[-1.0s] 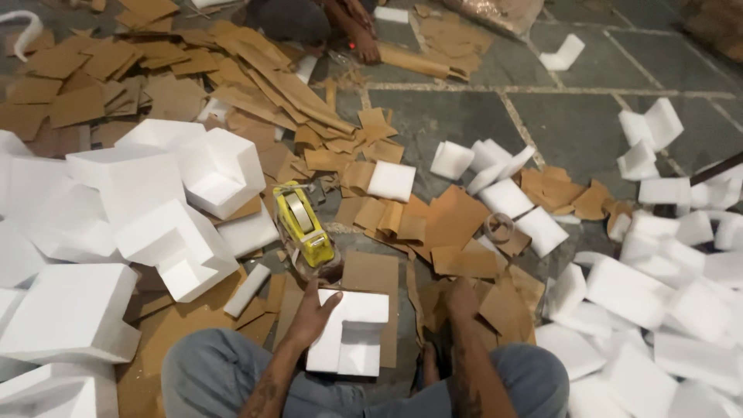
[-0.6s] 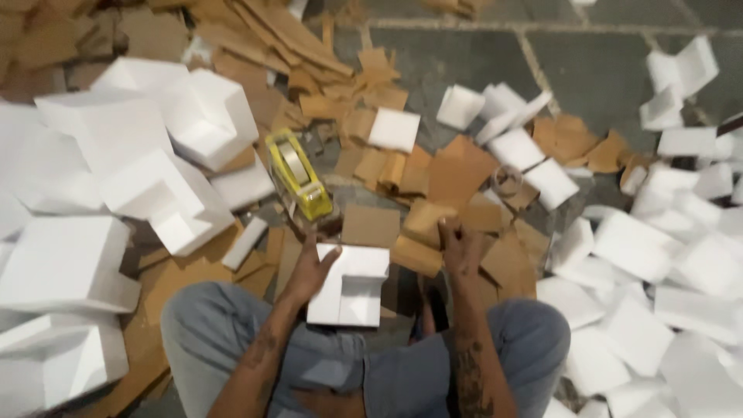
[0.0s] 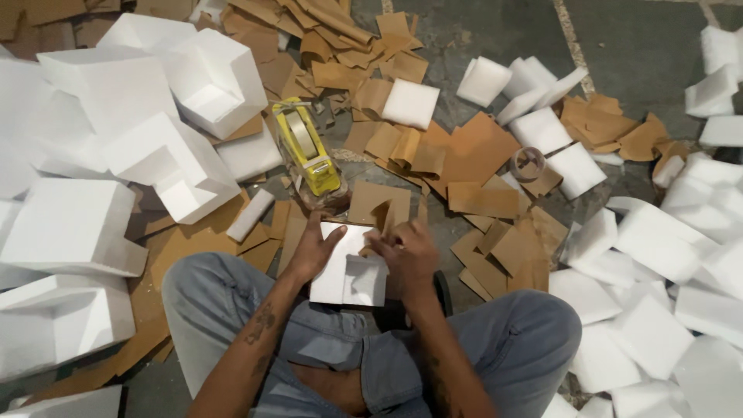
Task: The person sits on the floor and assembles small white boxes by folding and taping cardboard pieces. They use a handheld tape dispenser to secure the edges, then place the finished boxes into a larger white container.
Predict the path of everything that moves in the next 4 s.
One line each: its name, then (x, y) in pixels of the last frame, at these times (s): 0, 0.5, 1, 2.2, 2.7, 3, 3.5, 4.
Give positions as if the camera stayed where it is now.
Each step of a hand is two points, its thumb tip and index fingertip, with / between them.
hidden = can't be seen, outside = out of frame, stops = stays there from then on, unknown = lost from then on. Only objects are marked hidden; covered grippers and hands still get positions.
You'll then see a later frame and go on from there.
folded brown cardboard piece: (388, 228) (395, 240) (412, 233) (318, 291) (316, 312) (310, 328) (327, 294) (331, 290)
white foam corner block: (349, 264) (351, 263) (351, 265) (360, 255) (359, 258) (356, 259) (367, 245) (367, 247)
right hand: (370, 239)/(395, 245) (423, 236)/(422, 224) (438, 236)/(448, 220) (346, 293)/(349, 276) (318, 335)/(303, 301) (319, 348)/(299, 311) (347, 305)/(316, 287) (345, 300)/(329, 291)

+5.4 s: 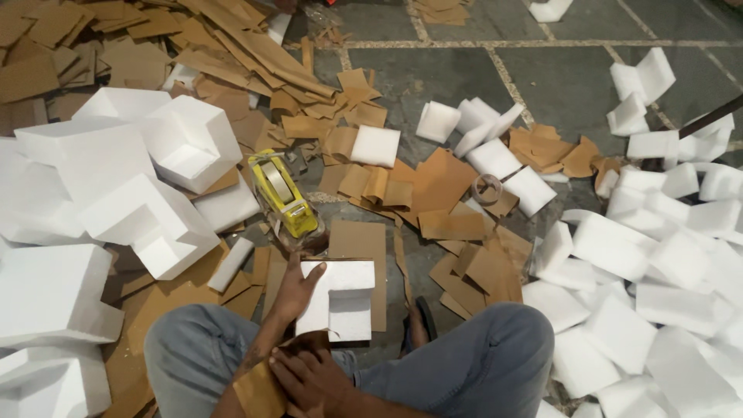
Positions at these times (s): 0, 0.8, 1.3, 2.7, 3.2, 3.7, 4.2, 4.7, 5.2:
folded brown cardboard piece: (282, 372) (335, 304) (340, 307) (332, 330) (340, 317) (342, 319) (351, 309) (350, 310) (342, 319)
white foam corner block: (337, 300) (334, 289) (336, 284) (337, 292) (335, 296) (336, 298) (336, 297) (336, 300) (335, 307)
left hand: (322, 265)/(306, 246) (321, 267)/(308, 257) (325, 261)/(303, 249) (324, 268)/(310, 260) (323, 267)/(310, 259) (324, 269)/(309, 261) (324, 270)/(309, 260) (323, 274)/(309, 259) (343, 307)/(311, 260)
right hand: (283, 406)/(273, 358) (343, 328)/(336, 300) (344, 322)/(343, 291) (342, 342)/(340, 312) (340, 337)/(338, 309) (343, 335)/(340, 311) (339, 337)/(338, 319) (335, 317)/(338, 325) (316, 310)/(316, 304)

